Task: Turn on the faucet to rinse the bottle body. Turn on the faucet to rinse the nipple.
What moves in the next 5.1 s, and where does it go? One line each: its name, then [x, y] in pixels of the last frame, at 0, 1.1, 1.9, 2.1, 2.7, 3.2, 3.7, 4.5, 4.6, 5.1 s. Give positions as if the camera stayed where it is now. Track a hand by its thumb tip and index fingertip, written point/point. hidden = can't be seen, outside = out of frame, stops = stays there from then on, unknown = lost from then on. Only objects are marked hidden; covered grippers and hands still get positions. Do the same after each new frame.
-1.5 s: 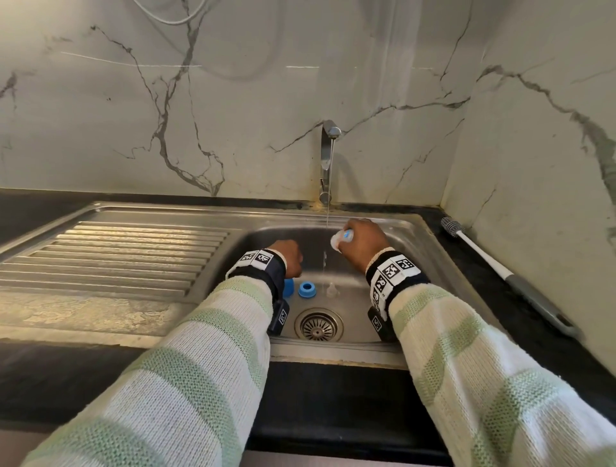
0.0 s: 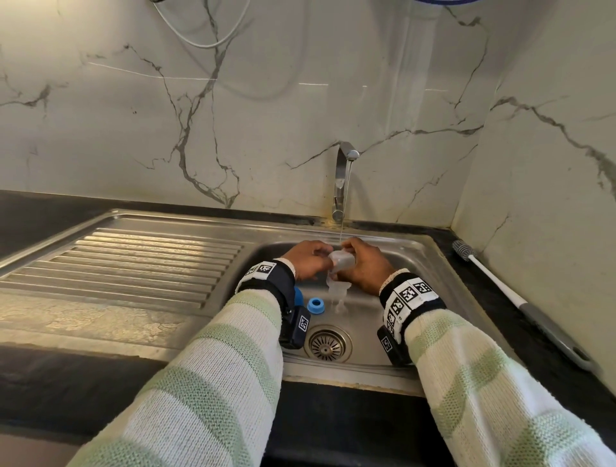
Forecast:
clear baby bottle body: [341, 261] [307, 237] [219, 207] [196, 199] [177, 211] [191, 217] stops
left hand: [335, 264]/[334, 252] [314, 253]/[299, 234] [275, 193]/[258, 175] [209, 184]/[192, 172] [185, 206]/[173, 196] [197, 211]/[186, 201] [199, 213]/[187, 204] [261, 215]/[252, 206] [293, 237]/[284, 232] [320, 280]/[310, 277]
right hand: [331, 277]/[339, 248] [334, 277]/[337, 255] [294, 263]/[297, 248] [257, 255]/[263, 243] [252, 270]/[257, 259] [254, 272]/[259, 260] [254, 273]/[260, 260] [284, 280]/[291, 282] [305, 283]/[310, 285] [350, 303]/[358, 301]

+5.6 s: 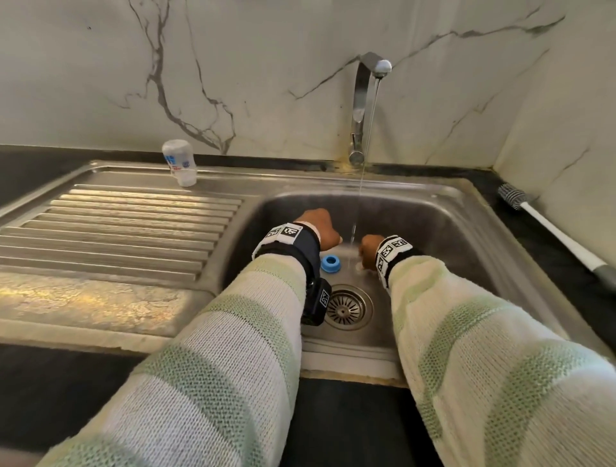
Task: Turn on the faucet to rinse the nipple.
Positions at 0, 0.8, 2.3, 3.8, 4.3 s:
clear silicone nipple: [360, 244] [360, 205] [359, 196] stops
left hand: [338, 238]/[328, 239] [351, 200]/[355, 199] [352, 201]/[351, 190] [347, 196]/[349, 191] [348, 197]/[352, 189]
right hand: [365, 267]/[367, 259] [367, 199]/[361, 198] [356, 207]/[361, 201] [364, 198]/[355, 201] [363, 195]/[359, 199]

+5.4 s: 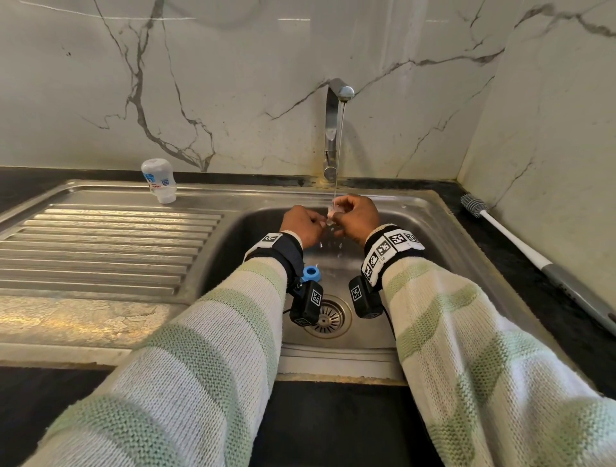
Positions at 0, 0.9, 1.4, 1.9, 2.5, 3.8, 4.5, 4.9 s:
clear silicone nipple: [333, 213] [342, 206] [348, 247] [347, 245] [346, 244] [311, 233] [319, 244] [319, 248]
left hand: [321, 225]/[327, 223] [306, 238]/[303, 222] [309, 251]/[303, 239] [306, 252]/[301, 246] [302, 240]/[302, 240] [312, 242]/[312, 237] [317, 248]/[312, 232] [312, 252]/[312, 233]
right hand: [329, 216]/[331, 204] [340, 215]/[340, 207] [344, 238]/[347, 235] [340, 251]/[345, 248] [343, 240]/[349, 244] [315, 237]/[316, 230] [320, 235]/[323, 234] [321, 241]/[324, 240]

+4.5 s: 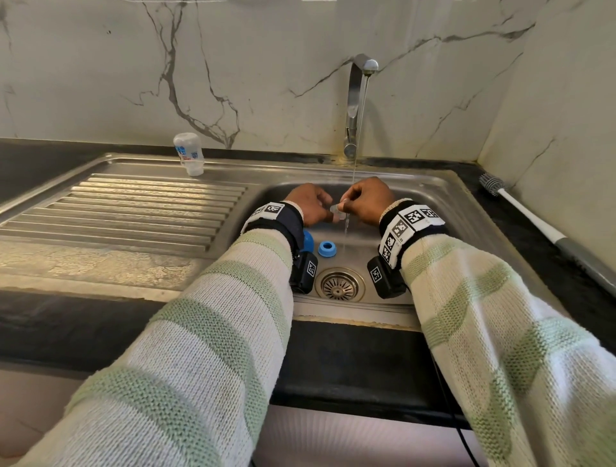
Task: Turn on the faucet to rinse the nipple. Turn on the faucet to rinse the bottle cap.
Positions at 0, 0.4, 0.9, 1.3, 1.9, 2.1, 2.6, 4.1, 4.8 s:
clear silicone nipple: [338, 213] [337, 217] [335, 204] [322, 219] [268, 194] [252, 187] [215, 171] [218, 166] [218, 166]
left hand: [335, 219]/[331, 204] [330, 223]/[331, 206] [333, 209]/[330, 200] [321, 209]/[316, 203] [222, 155]/[221, 152] [216, 168]/[215, 167] [211, 167]/[214, 169] [328, 248]/[323, 236] [331, 199]/[324, 211]
right hand: [339, 207]/[342, 206] [340, 213]/[342, 212] [339, 201]/[340, 198] [338, 209]/[336, 211] [286, 215]/[290, 224] [289, 219]/[289, 227] [290, 220]/[290, 224] [353, 232]/[356, 231] [358, 221]/[364, 227]

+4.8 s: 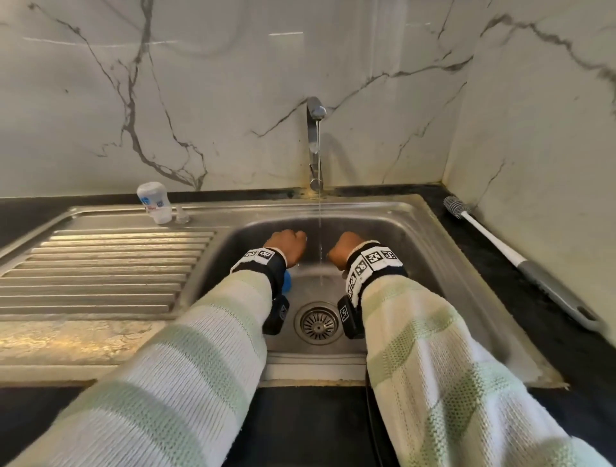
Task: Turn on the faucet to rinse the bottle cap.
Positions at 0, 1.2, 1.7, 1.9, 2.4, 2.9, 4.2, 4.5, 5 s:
blue bottle screw ring: hidden [321, 210] [324, 211] [328, 214] [313, 216] [322, 219] [314, 222] stops
left hand: [300, 235]/[296, 246] [316, 229]/[319, 206] [321, 226]/[326, 214] [314, 226]/[327, 222] [308, 210]/[313, 215] [314, 231]/[319, 222] [311, 211]/[312, 222] [307, 213]/[312, 222] [304, 224]/[317, 215]
right hand: [328, 256]/[335, 261] [326, 225]/[322, 206] [328, 222]/[324, 209] [322, 217]/[329, 214] [315, 213]/[312, 224] [321, 229]/[323, 218] [317, 220]/[318, 210] [317, 218]/[316, 211] [312, 231]/[319, 208]

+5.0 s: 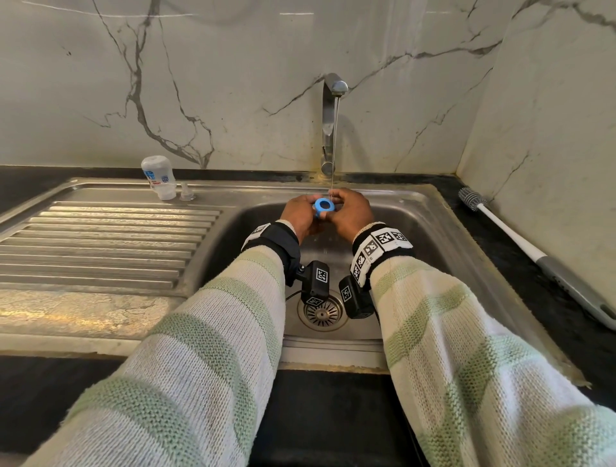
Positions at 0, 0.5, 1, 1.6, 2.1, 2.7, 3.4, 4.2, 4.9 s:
blue bottle screw ring: [323, 206] [334, 205] [338, 230] [340, 266] [342, 239] [337, 220] [329, 251] [330, 235] [328, 229]
left hand: [315, 208]/[328, 200] [320, 217]/[334, 207] [308, 224]/[309, 219] [309, 242]/[305, 239] [309, 240]/[307, 238] [305, 241]/[299, 236] [313, 257]/[310, 247] [304, 244]/[311, 246] [314, 241]/[316, 239]
right hand: [322, 216]/[330, 193] [327, 213]/[336, 211] [331, 233]/[343, 229] [331, 255]/[346, 249] [337, 240]/[351, 239] [331, 232]/[345, 235] [317, 249]/[328, 254] [323, 230]/[338, 242] [318, 227]/[329, 235]

